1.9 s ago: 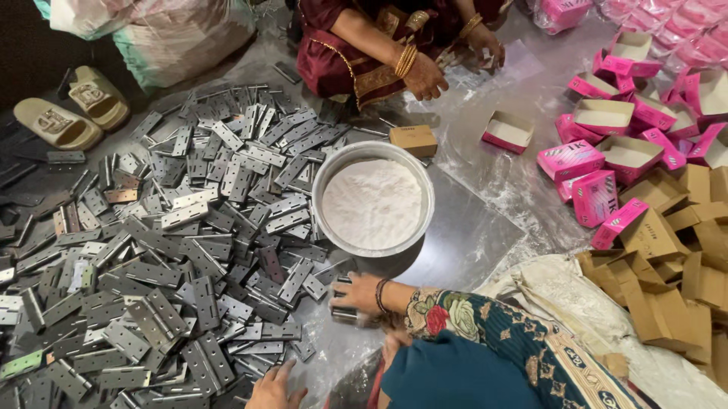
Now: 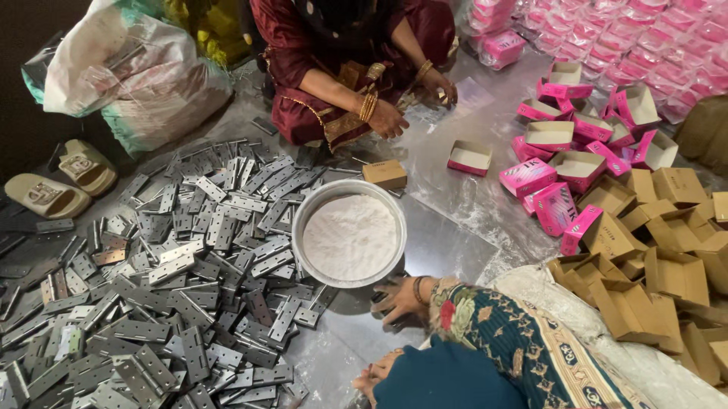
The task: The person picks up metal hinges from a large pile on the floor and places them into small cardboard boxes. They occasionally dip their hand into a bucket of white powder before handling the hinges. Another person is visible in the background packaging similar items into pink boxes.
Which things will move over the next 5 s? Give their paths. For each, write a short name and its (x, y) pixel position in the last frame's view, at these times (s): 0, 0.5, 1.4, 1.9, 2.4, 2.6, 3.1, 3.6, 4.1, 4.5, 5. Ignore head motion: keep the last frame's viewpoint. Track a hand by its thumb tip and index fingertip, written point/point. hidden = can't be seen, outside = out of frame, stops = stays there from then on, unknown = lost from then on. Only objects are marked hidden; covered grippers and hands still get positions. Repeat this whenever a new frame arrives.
small cardboard box full of hinges: (392, 304) (438, 186) (438, 186) (438, 186) (438, 186) hidden hidden hidden hidden hidden hidden
small open brown cardboard box: hidden hidden hidden (358, 336) (301, 408) outside (331, 380) (339, 372) (338, 368) (342, 377) (339, 374)
steel hinge: hidden hidden hidden hidden (262, 335) (262, 335) (323, 334) (332, 320) (325, 387) (343, 386) (343, 386)
steel hinge: hidden hidden hidden hidden hidden hidden (299, 320) (299, 320) (299, 320) (299, 320) (319, 316)
right hand: (422, 314)/(384, 322) (464, 253)/(458, 239) (443, 328)/(440, 313) (385, 347)/(378, 345) (306, 324)/(283, 324) (309, 337)/(279, 322) (358, 335)/(346, 318) (353, 323)/(354, 304) (356, 382)/(357, 379) (322, 346)/(323, 338) (333, 322)/(326, 307)

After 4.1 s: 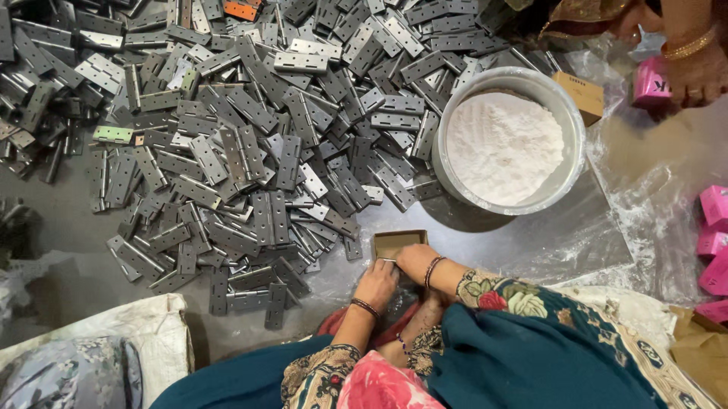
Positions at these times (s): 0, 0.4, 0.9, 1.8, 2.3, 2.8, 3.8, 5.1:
steel hinge: (392, 262) (413, 275) (409, 272) (415, 277) (411, 273) (412, 276) (415, 282) (414, 286)
steel hinge: (396, 190) (396, 190) (412, 196) (415, 272) (413, 266) (413, 269) (414, 276) (413, 282)
steel hinge: hidden hidden hidden (422, 224) (431, 196) (426, 221) (415, 271) (413, 277)
steel hinge: hidden hidden hidden hidden hidden hidden (395, 204) (411, 271)
left hand: (392, 282)/(394, 272) (392, 281)/(396, 265) (390, 280)/(390, 273) (396, 279)/(398, 262) (390, 276)/(393, 263) (391, 269)/(393, 257) (394, 274)/(394, 263) (395, 275)/(401, 256)
right hand: (408, 268)/(409, 266) (401, 224)/(404, 217) (420, 209)/(421, 191) (435, 230)/(419, 220) (434, 218)/(441, 206) (417, 269)/(409, 263) (431, 240)/(407, 221) (420, 265)/(420, 263)

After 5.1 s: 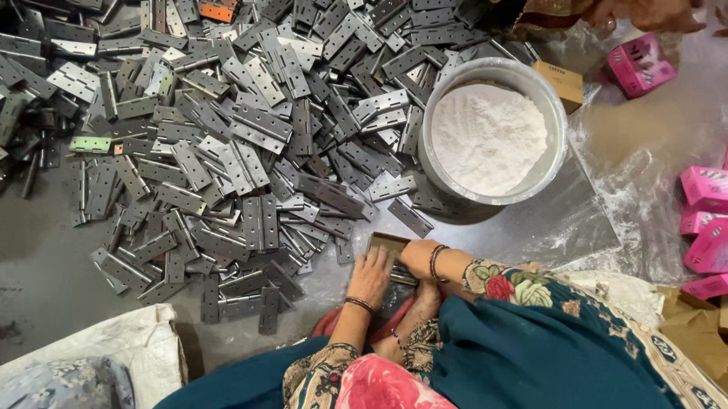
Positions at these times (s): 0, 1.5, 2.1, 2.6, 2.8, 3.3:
steel hinge: (411, 216) (379, 238) (405, 259) (406, 257) (408, 258) (412, 260)
steel hinge: hidden (411, 210) (406, 212) (420, 207) (395, 253) (409, 256)
left hand: (385, 270)/(389, 250) (383, 270)/(385, 259) (385, 270)/(385, 252) (383, 272)/(387, 258) (384, 269)/(386, 255) (396, 272)/(406, 247)
right hand: (410, 258)/(410, 256) (401, 248)/(398, 240) (415, 228)/(417, 205) (427, 216)/(430, 206) (408, 252)/(405, 246) (456, 222)/(452, 198)

